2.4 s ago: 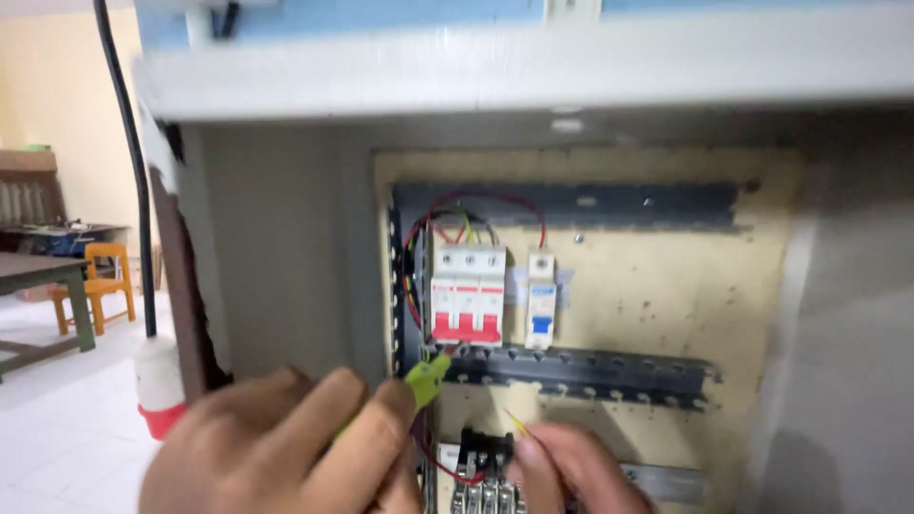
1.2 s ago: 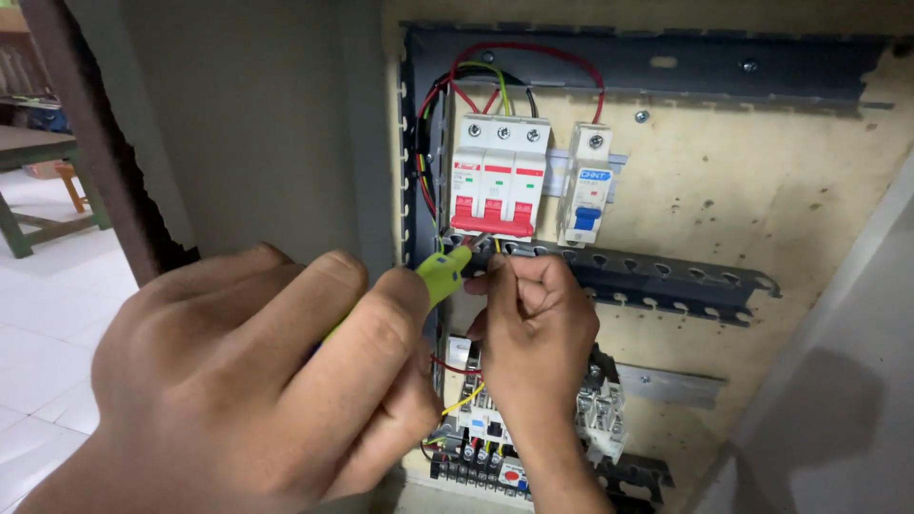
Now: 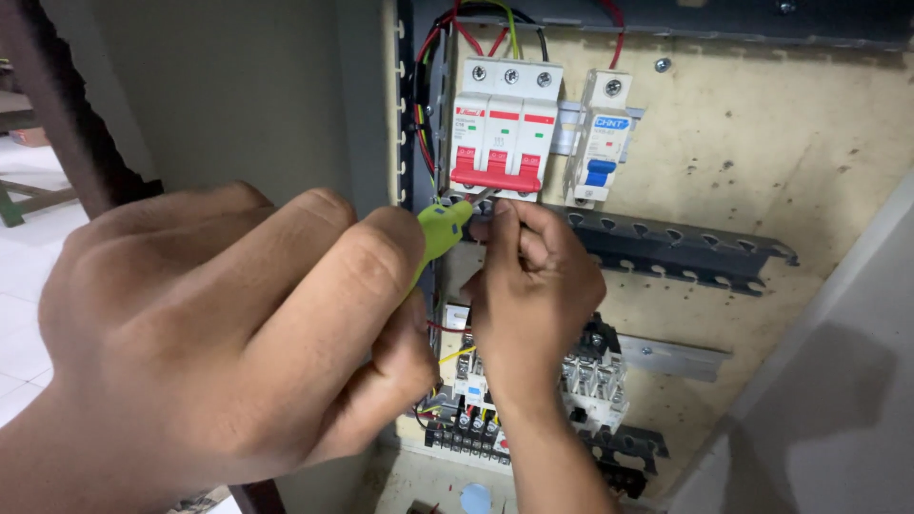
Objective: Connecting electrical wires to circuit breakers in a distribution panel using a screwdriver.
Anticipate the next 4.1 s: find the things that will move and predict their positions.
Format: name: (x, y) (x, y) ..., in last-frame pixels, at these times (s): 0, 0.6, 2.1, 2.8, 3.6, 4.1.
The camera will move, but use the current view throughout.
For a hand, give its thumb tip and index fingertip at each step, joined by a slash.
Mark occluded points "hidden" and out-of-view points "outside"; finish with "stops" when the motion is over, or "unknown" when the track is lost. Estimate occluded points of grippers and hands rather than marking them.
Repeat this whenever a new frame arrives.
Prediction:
green-handled screwdriver: (433, 233) (448, 235) (405, 272) (437, 244) (465, 219) (462, 244)
yellow wire: (461, 353) (466, 363) (501, 293) (484, 297) hidden hidden
left hand: (360, 256)/(380, 247) (391, 264)/(393, 256) (303, 344)/(277, 302) (464, 307)/(414, 259) (532, 247)/(425, 273) (481, 287)/(420, 301)

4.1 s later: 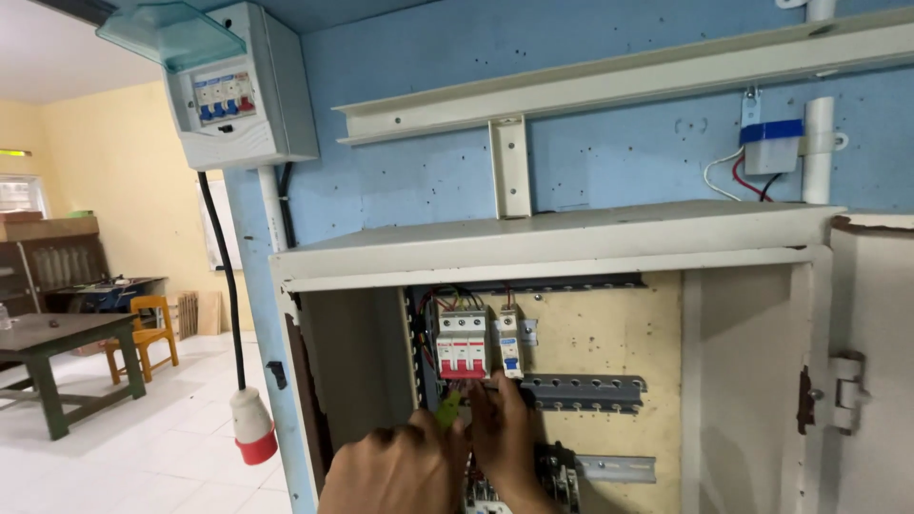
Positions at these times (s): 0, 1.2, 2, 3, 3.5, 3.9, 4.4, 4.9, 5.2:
left hand: (459, 435)/(427, 449) (450, 442)/(447, 436) (477, 437)/(438, 428) (431, 443)/(437, 442) (473, 410)/(473, 427) (441, 441)/(451, 396) (438, 458)/(434, 461) (440, 435)/(443, 435) (437, 435)/(444, 385)

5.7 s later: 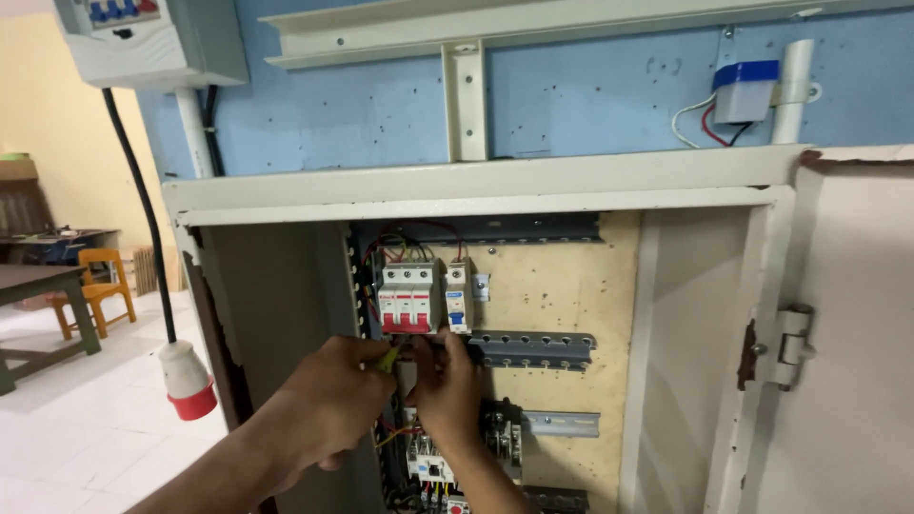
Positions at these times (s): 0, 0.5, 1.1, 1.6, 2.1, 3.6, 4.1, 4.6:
green-handled screwdriver: (387, 360) (409, 374) (399, 362) (390, 353) hidden hidden (388, 355) hidden
left hand: (377, 377)/(404, 383) (383, 409)/(389, 372) (386, 397)/(379, 350) (393, 370)/(405, 384) (385, 431)/(406, 361) (386, 390)/(383, 364) (388, 377)/(381, 378) (384, 398)/(398, 359)
right hand: (418, 345)/(415, 349) (414, 342)/(414, 359) (402, 356)/(412, 352) (417, 344)/(415, 342) (417, 342)/(411, 352) (416, 343)/(416, 349) (419, 348)/(416, 341) (419, 347)/(435, 334)

